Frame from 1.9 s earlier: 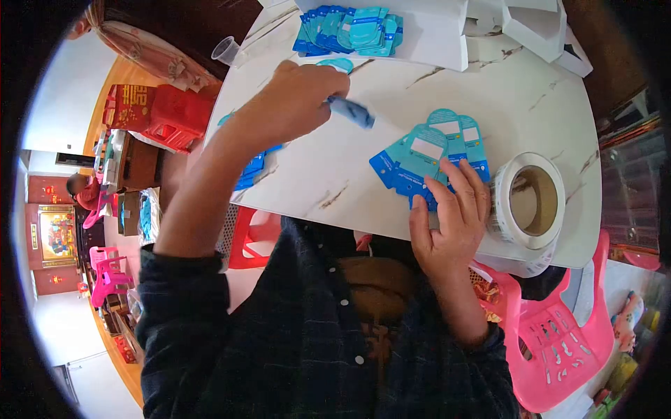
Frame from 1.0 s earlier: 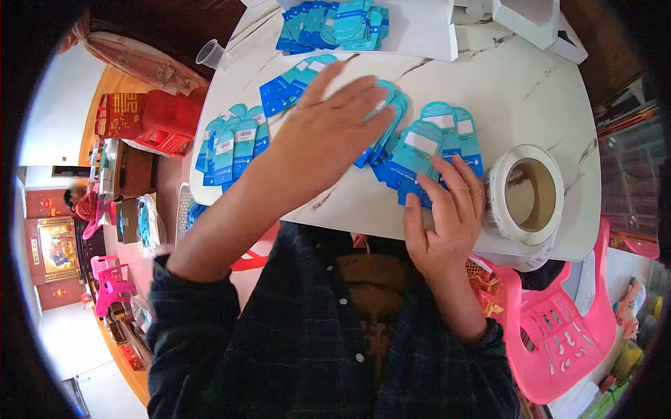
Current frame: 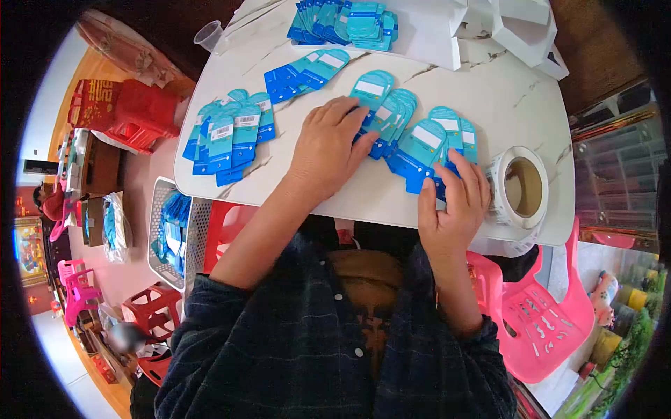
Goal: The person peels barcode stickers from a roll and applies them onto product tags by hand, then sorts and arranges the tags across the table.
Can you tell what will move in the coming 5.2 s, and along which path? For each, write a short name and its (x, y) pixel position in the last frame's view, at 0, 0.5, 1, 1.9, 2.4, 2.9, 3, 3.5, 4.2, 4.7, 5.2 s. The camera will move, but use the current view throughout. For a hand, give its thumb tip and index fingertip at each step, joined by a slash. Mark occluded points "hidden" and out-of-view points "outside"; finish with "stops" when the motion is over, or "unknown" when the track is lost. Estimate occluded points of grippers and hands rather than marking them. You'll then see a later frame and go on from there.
roll of barcode stickers: (518, 188) (518, 188) (518, 188) (516, 187) (515, 186) (520, 202) (520, 199) (523, 205) (518, 201) stops
stack of blue and teal tags: (382, 113) (388, 121) (379, 124) (382, 122) (375, 115) (377, 120) (377, 120) (377, 120) (377, 120) (396, 128) (413, 124)
small bunch of blue and teal tags: (305, 74) (305, 74) (305, 74) (305, 74) (305, 74) (305, 74) (305, 74) (312, 68) (315, 79) (368, 90) (398, 88)
left hand: (370, 135)/(363, 114) (370, 141)/(370, 128) (333, 122)/(337, 114) (349, 165)/(353, 156) (356, 143)/(341, 114) (314, 84)/(299, 60) (310, 76)/(291, 50) (313, 77)/(291, 59) (308, 99)/(292, 68) (371, 117)/(341, 84) (398, 138)/(374, 87)
right hand: (427, 183)/(436, 168) (431, 189)/(436, 176) (526, 276)/(539, 263) (526, 247)/(527, 237) (526, 245)/(524, 235) (516, 253)/(526, 248) (514, 250)/(530, 246) (508, 257)/(532, 250) (504, 256)/(531, 242) (502, 252)/(532, 248) (507, 254)/(530, 248)

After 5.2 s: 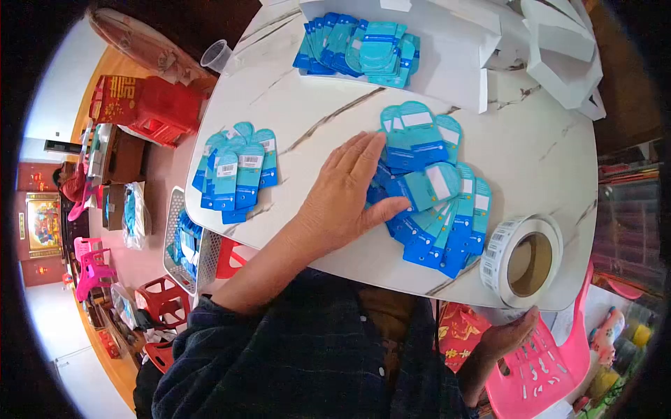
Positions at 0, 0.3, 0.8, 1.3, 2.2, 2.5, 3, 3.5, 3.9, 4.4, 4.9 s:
stack of blue and teal tags: (421, 184) (428, 188) (452, 189) (421, 198) stops
small bunch of blue and teal tags: (411, 136) (422, 138) (436, 134) (434, 128) stops
single blue and teal tag: hidden hidden hidden hidden hidden hidden (365, 182) (359, 217) (348, 227) (345, 233) (345, 233)
left hand: (402, 202)/(383, 138) (406, 242)/(395, 167) (426, 229)/(423, 168) (468, 327)/(503, 319) (458, 224)/(470, 201) (447, 196)/(452, 180) (354, 206)/(358, 206) (367, 263)/(368, 257) (363, 265)/(364, 253) (490, 338)/(517, 332) (490, 328)/(507, 323)
right hand: (507, 308)/(531, 307) (513, 310)/(526, 305) (496, 332)/(509, 318) (489, 339)/(511, 325) (490, 333)/(502, 319) (499, 332)/(504, 318) (498, 331)/(503, 317) (494, 336)/(504, 322) (495, 346)/(503, 329) (485, 343)/(504, 333) (483, 340)/(495, 330)

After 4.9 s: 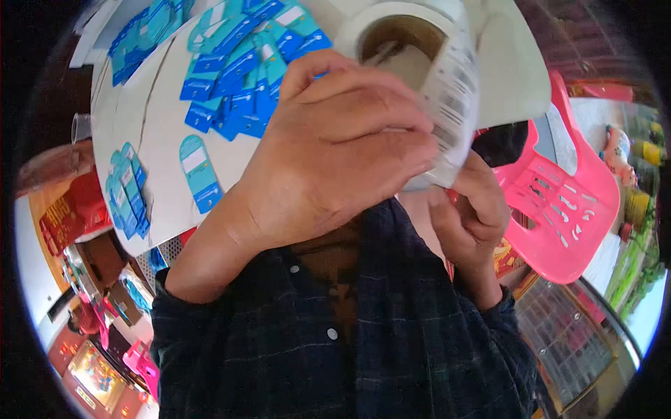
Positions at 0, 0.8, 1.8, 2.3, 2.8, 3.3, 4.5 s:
roll of barcode stickers: (404, 52) (404, 69) stops
white barcode sticker: (440, 138) (270, 206) (203, 226) (180, 164) (199, 157) stops
left hand: (407, 169)/(428, 145) (261, 216)/(249, 201) (210, 248)/(198, 215) (175, 185)/(168, 162) (192, 176)/(188, 154) (194, 174)/(190, 153) (184, 190)/(182, 168)
right hand: (432, 196)/(432, 171) (287, 226)/(266, 202) (219, 240)/(197, 223) (223, 192)/(209, 176) (223, 185)/(212, 178) (225, 184)/(215, 179) (221, 181)/(218, 182)

